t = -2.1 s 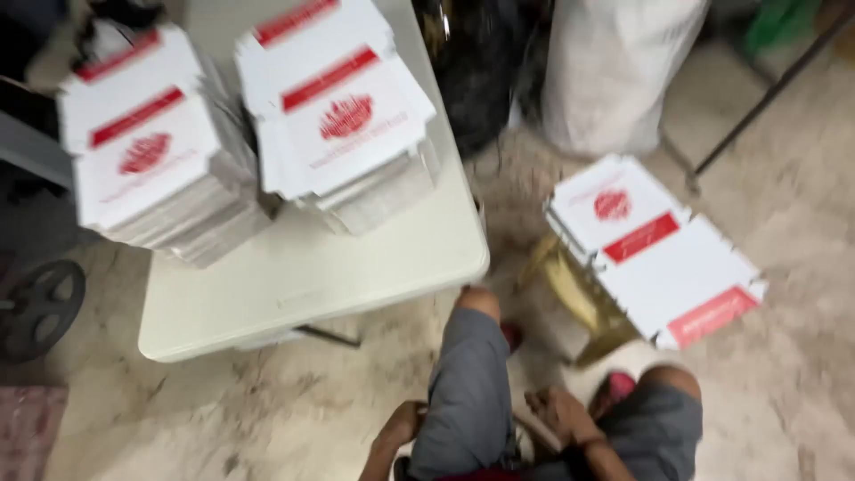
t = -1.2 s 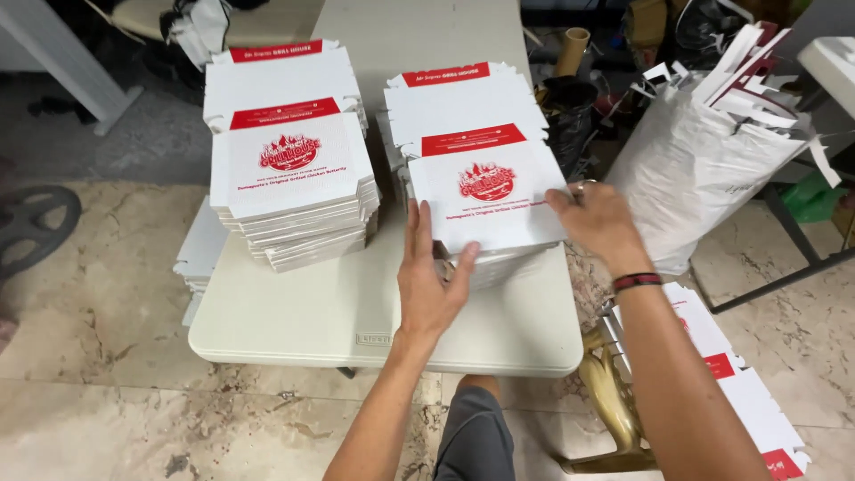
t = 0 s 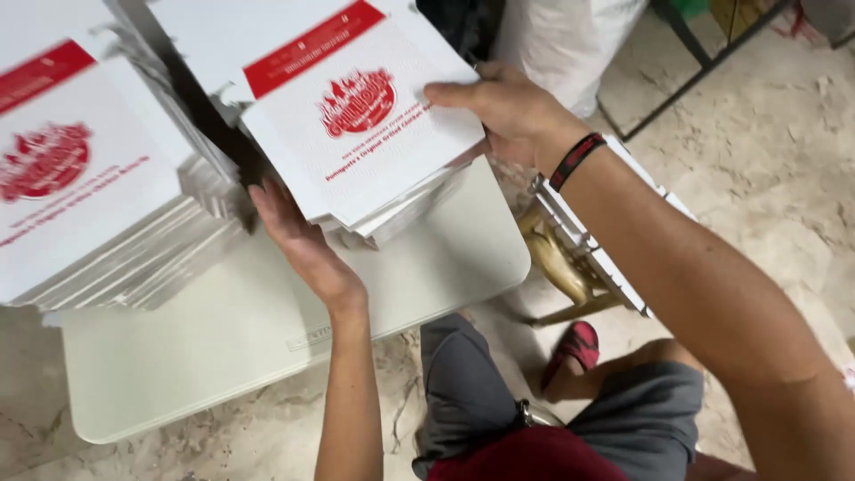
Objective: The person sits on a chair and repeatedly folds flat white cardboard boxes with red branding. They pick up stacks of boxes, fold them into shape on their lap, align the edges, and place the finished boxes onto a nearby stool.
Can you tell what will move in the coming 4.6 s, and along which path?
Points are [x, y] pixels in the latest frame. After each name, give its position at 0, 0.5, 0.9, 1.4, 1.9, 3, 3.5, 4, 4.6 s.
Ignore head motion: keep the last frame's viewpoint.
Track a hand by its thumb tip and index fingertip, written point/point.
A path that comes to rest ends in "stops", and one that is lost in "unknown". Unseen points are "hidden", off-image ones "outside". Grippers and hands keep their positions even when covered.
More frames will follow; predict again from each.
bundle of flat white boxes with red branding: [321, 60] [328, 66] [353, 93] [372, 84] [371, 97] [354, 83] [352, 81] [406, 206] [368, 233]
left hand: [299, 221]/[246, 184] [307, 222]/[309, 172] [311, 269]/[302, 226] [434, 270]/[394, 217] [473, 263]/[404, 197] [438, 244]/[386, 189] [426, 244]/[383, 191] [267, 431]/[291, 333] [249, 358]/[248, 320]
right hand: [421, 87]/[427, 86] [498, 101]/[483, 91] [531, 123]/[500, 113] [514, 146]/[513, 155] [531, 172]/[510, 191] [470, 116]/[508, 119] [444, 59]/[438, 85] [461, 314]/[439, 275] [474, 59]/[494, 38]

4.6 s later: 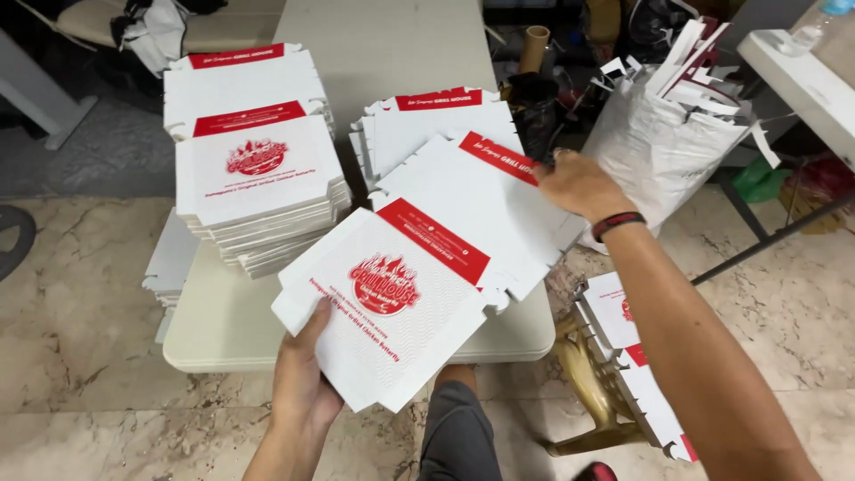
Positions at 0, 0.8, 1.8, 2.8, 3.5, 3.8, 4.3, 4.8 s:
bundle of flat white boxes with red branding: [430, 254] [415, 311] [438, 299] outside outside outside outside outside
left hand: [326, 303]/[330, 286] [296, 313]/[285, 299] [305, 322]/[285, 264] [503, 480]/[507, 451] [420, 416]/[406, 387] [548, 414]/[530, 436] [530, 424]/[511, 457] [537, 427]/[526, 465]
right hand: [535, 166]/[554, 160] [566, 319]/[569, 311] [585, 280]/[590, 266] outside/[726, 440] [565, 436]/[589, 458] [547, 461]/[577, 467] [541, 475]/outside outside

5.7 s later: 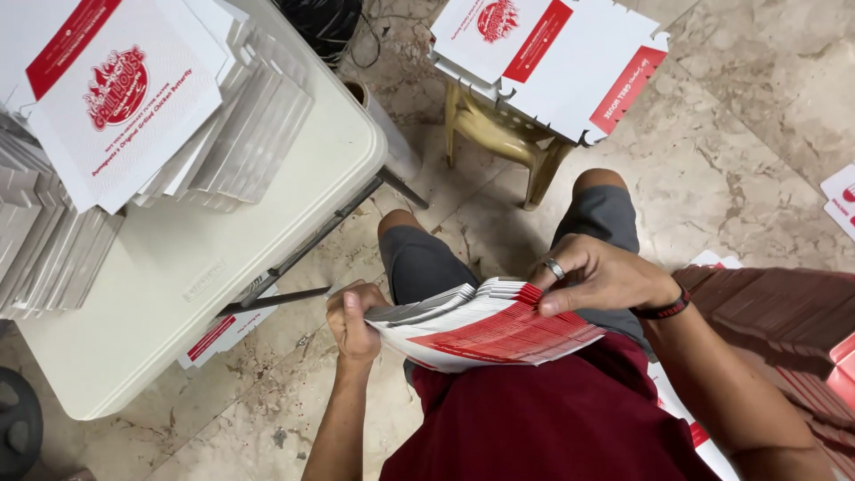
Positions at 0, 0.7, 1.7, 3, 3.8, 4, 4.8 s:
bundle of flat white boxes with red branding: [481, 325] [464, 319] [458, 316] [442, 316] [445, 314] [438, 316] [437, 317]
right hand: [535, 317]/[517, 313] [518, 307]/[481, 279] [499, 311]/[469, 274] [480, 287]/[451, 278] [485, 310]/[457, 271] [470, 274]/[441, 268] [474, 314]/[444, 271]

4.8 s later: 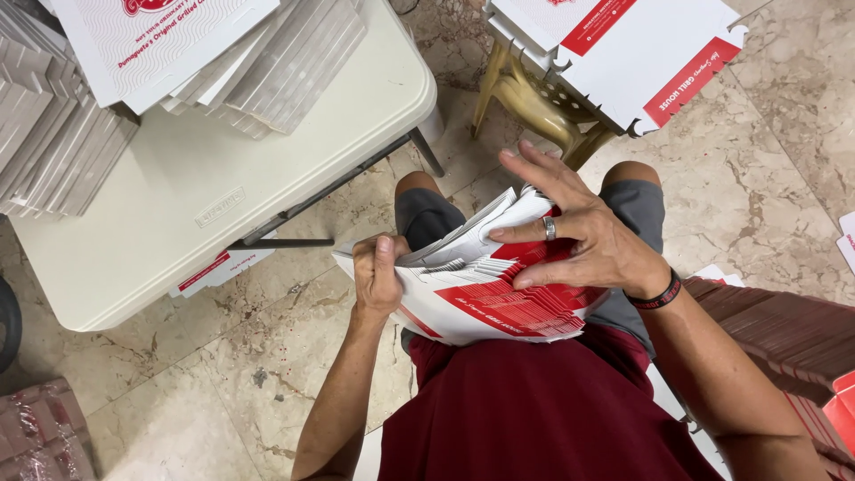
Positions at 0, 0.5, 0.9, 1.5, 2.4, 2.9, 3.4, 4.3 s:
bundle of flat white boxes with red branding: [470, 281] [461, 281] [463, 280] [462, 280] [459, 283] [454, 264] [460, 258] [217, 176]
left hand: [386, 240]/[398, 273] [388, 240]/[398, 273] [389, 241]/[401, 272] [392, 238]/[405, 270] [391, 239]/[404, 270] [434, 165]/[429, 203] [364, 247]/[375, 254] [125, 297]/[59, 284]
right hand: [513, 284]/[492, 234] [511, 281]/[483, 244] [505, 288]/[485, 244] [490, 301]/[473, 247] [486, 262]/[468, 249] [518, 225]/[560, 172] [527, 204]/[551, 194] [388, 133]/[381, 63]

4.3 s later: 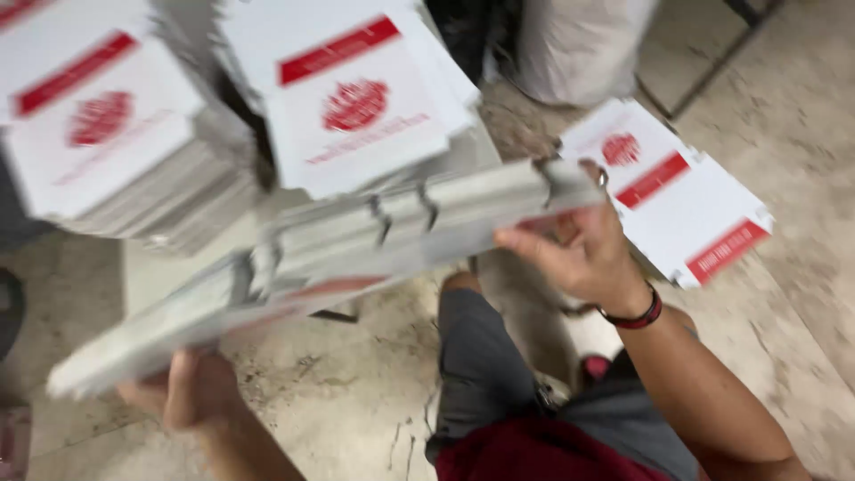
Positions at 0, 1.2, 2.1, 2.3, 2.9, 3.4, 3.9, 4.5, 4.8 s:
bundle of flat white boxes with red branding: [341, 257] [576, 204] [657, 198] [653, 203] [661, 195] [657, 198] [658, 192] [667, 194] [650, 186]
left hand: [203, 344]/[152, 320] [540, 147]/[506, 98] [640, 99]/[608, 100] [628, 103]/[595, 120] [621, 106]/[587, 130] [664, 250]/[650, 253] [679, 246]/[669, 251] [627, 169]/[616, 178] [621, 184]/[600, 179]
right hand: [507, 255]/[520, 205] [775, 257]/[800, 234] [758, 244]/[781, 260] [750, 218]/[761, 245] [749, 227]/[739, 245] [739, 147]/[752, 175] [713, 157]/[746, 183] [648, 119]/[679, 123] [632, 104]/[658, 91]

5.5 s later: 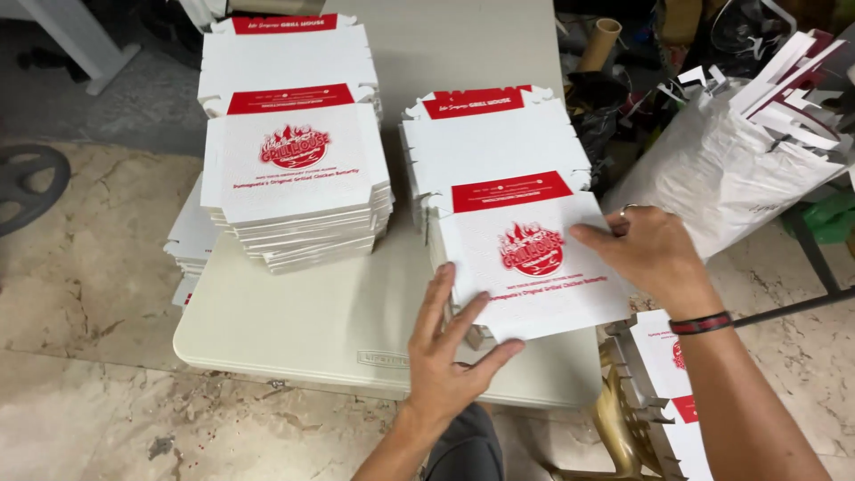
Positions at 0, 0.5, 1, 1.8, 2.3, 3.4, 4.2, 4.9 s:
bundle of flat white boxes with red branding: [513, 200] [517, 192] [519, 186] [494, 370] [481, 319] outside outside outside
left hand: [521, 341]/[484, 292] [512, 330]/[480, 293] [510, 329]/[483, 297] [387, 434]/[383, 404] [349, 345]/[335, 316] outside [424, 462]/[429, 451] [533, 476]/outside
right hand: [575, 228]/[605, 247] [572, 221]/[620, 232] [581, 207]/[611, 210] outside [678, 346]/[705, 308] outside outside outside

